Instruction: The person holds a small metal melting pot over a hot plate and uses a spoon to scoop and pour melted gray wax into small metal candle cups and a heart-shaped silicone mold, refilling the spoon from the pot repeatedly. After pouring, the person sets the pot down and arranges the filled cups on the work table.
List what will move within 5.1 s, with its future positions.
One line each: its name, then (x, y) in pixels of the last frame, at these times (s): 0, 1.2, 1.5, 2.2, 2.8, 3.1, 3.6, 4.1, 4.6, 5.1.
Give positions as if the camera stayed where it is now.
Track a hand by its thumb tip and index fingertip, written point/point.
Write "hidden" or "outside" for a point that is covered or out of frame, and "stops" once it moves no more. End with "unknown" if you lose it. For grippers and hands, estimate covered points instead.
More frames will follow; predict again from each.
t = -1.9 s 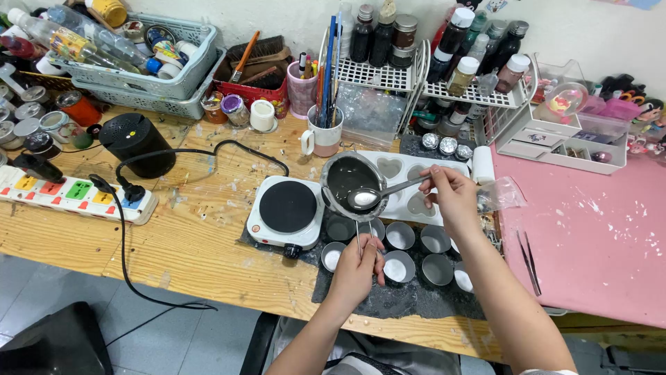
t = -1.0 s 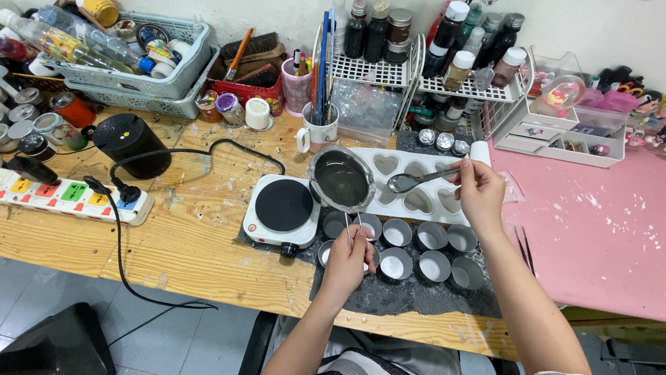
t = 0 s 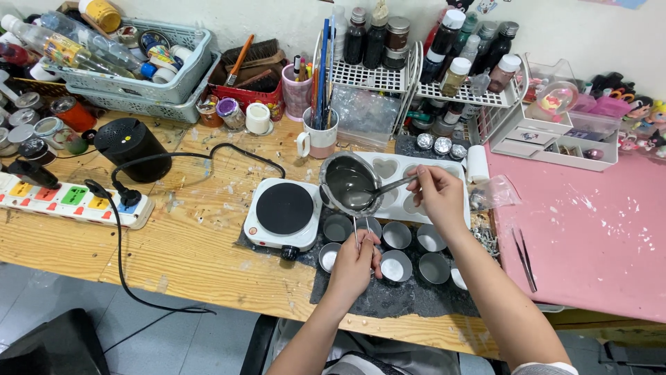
small metal melting pot: (351, 185) (335, 183) (319, 187) (282, 198) (283, 199) (283, 199) (290, 194) (309, 187) (300, 186) (297, 187)
metal spoon: (389, 187) (425, 181) (420, 175) (392, 168) (315, 186) (317, 194) (330, 187) (362, 175) (388, 174) (378, 180)
left hand: (370, 236)/(378, 244) (356, 234)/(365, 242) (343, 238)/(354, 246) (305, 245)/(317, 251) (312, 246)/(324, 248) (319, 247)/(328, 247) (327, 243)/(335, 245) (342, 239)/(349, 242) (336, 237)/(343, 239) (334, 238)/(341, 239)
right hand: (420, 169)/(408, 174) (455, 172)/(446, 174) (454, 170)/(445, 171) (446, 158)/(431, 160) (343, 179)/(336, 175) (339, 174)/(330, 180) (367, 160)/(357, 169) (408, 148)/(395, 157) (433, 152)/(420, 160) (402, 172)/(396, 171)

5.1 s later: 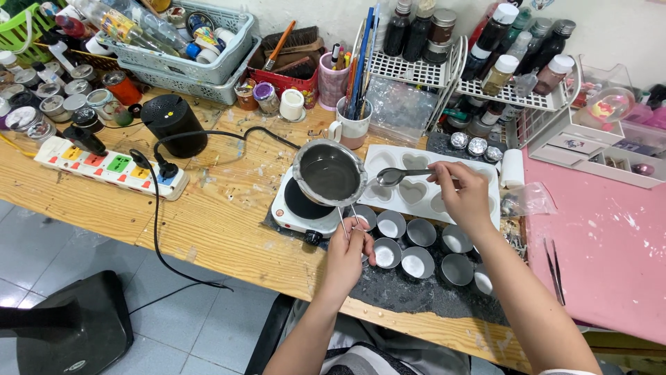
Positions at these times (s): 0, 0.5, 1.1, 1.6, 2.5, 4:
small metal melting pot: (329, 174) (341, 177) (346, 177) (341, 178) (324, 173) (359, 145)
metal spoon: (411, 173) (387, 167) (384, 179) (404, 167) (409, 168) (393, 148)
left hand: (361, 227)/(368, 229) (371, 231)/(379, 235) (374, 233)/(382, 237) (369, 231)/(376, 237) (354, 225)/(363, 232) (376, 201)/(380, 205)
right hand: (437, 167)/(431, 166) (422, 158)/(413, 158) (424, 153)/(410, 162) (455, 138)/(441, 150) (435, 161)/(428, 160) (432, 124)/(419, 134)

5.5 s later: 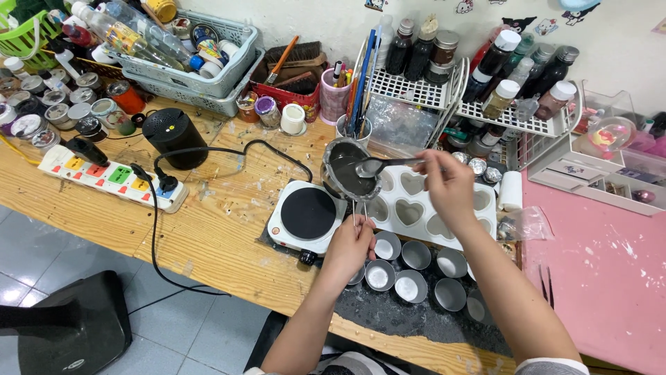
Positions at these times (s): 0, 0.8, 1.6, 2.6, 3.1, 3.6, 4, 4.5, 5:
small metal melting pot: (352, 170) (356, 170) (339, 167) (345, 200) (339, 200) (321, 196) (316, 196) (318, 198) (312, 200)
metal spoon: (393, 162) (394, 168) (415, 164) (385, 202) (396, 194) (412, 194) (411, 194) (412, 175) (431, 176)
left hand: (371, 223)/(373, 229) (374, 222)/(377, 229) (360, 220)/(364, 225) (359, 263)/(364, 267) (355, 261)/(360, 266) (340, 256)/(346, 259) (336, 255)/(342, 258) (337, 257)/(344, 262) (329, 260)/(336, 263)
right hand: (426, 157)/(417, 156) (438, 147)/(424, 155) (442, 153)/(434, 156) (416, 185)/(405, 190) (448, 176)/(434, 181) (456, 179)/(443, 184) (456, 180)/(442, 186) (443, 172)/(435, 171) (467, 184)/(458, 179)

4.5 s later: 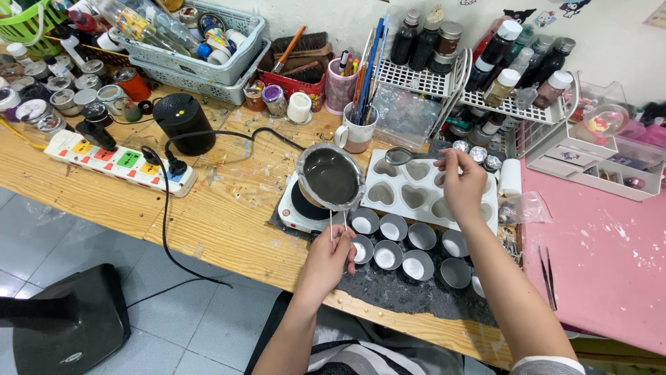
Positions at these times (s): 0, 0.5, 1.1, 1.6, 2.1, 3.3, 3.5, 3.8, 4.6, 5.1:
small metal melting pot: (330, 177) (324, 180) (322, 184) (324, 191) (323, 191) (317, 190) stops
metal spoon: (419, 156) (438, 157) (517, 217) (527, 262) (513, 275) (349, 195) (345, 196) (364, 190) (406, 211) (396, 217)
left hand: (348, 234)/(355, 239) (341, 238)/(347, 241) (323, 234)/(330, 240) (316, 247)/(331, 250) (314, 251)/(332, 249) (332, 247)/(344, 259) (333, 247)/(345, 259) (328, 241)/(345, 255) (323, 240)/(338, 244) (318, 236)/(334, 239)
right hand: (450, 153)/(441, 153) (473, 164)/(464, 159) (560, 247)/(548, 236) (578, 310)/(561, 292) (548, 315)/(545, 304) (373, 186)/(364, 184) (387, 182)/(374, 183) (410, 178)/(397, 177) (447, 205)/(436, 204) (419, 219)/(412, 216)

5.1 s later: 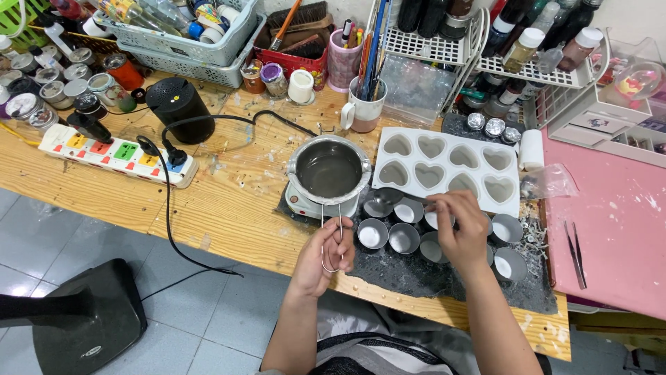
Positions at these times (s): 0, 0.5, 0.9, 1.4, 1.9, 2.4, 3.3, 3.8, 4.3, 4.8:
small metal melting pot: (329, 171) (343, 177) (364, 179) (377, 185) (362, 179) (346, 179) (352, 195) (346, 199) (320, 194) (317, 197)
metal spoon: (413, 199) (415, 174) (402, 188) (416, 193) (453, 193) (447, 207) (394, 201) (391, 204) (418, 212) (410, 229)
left hand: (331, 224)/(349, 225) (351, 230)/(364, 238) (369, 238)/(381, 249) (381, 243)/(391, 255) (370, 237)/(382, 247) (357, 236)/(370, 247) (360, 256)/(374, 268) (355, 259)/(367, 272) (334, 253)/(349, 262) (331, 254)/(347, 262)
right hand: (439, 201)/(431, 197) (467, 180)/(456, 176) (434, 180)/(424, 178) (468, 176)/(454, 178) (514, 181)/(498, 182) (483, 204)/(474, 202) (429, 194)/(419, 191) (441, 182)/(427, 185) (468, 193)/(455, 195) (440, 226)/(433, 224)

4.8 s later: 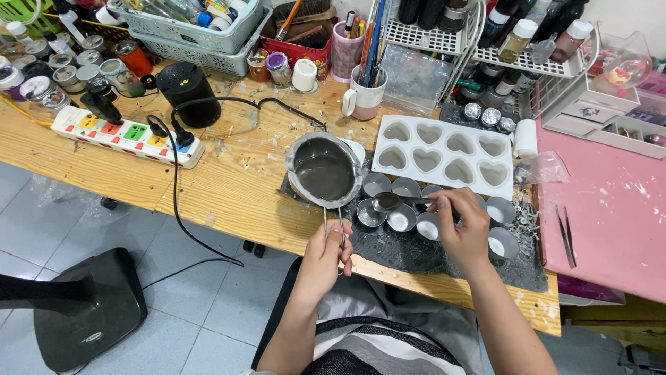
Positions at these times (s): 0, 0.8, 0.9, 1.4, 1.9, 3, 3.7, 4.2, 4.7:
small metal melting pot: (324, 171) (377, 182) (382, 183) (386, 185) (364, 179) (370, 181) (413, 188) (418, 182) (392, 174)
metal spoon: (411, 201) (414, 187) (419, 191) (427, 195) (443, 199) (464, 198) (448, 202) (459, 194) (484, 192)
left hand: (336, 225)/(351, 234) (378, 239)/(388, 253) (382, 241)/(393, 255) (387, 242)/(396, 257) (370, 234)/(381, 247) (376, 237)/(386, 251) (411, 246)/(418, 259) (416, 239)/(424, 254) (397, 230)/(405, 243)
right hand: (440, 198)/(433, 196) (447, 186)/(440, 184) (450, 187)/(443, 184) (479, 182)/(464, 183) (499, 185)/(483, 187) (525, 205)/(508, 201) (488, 190)/(474, 191) (517, 183)/(500, 185) (542, 185)/(526, 184)

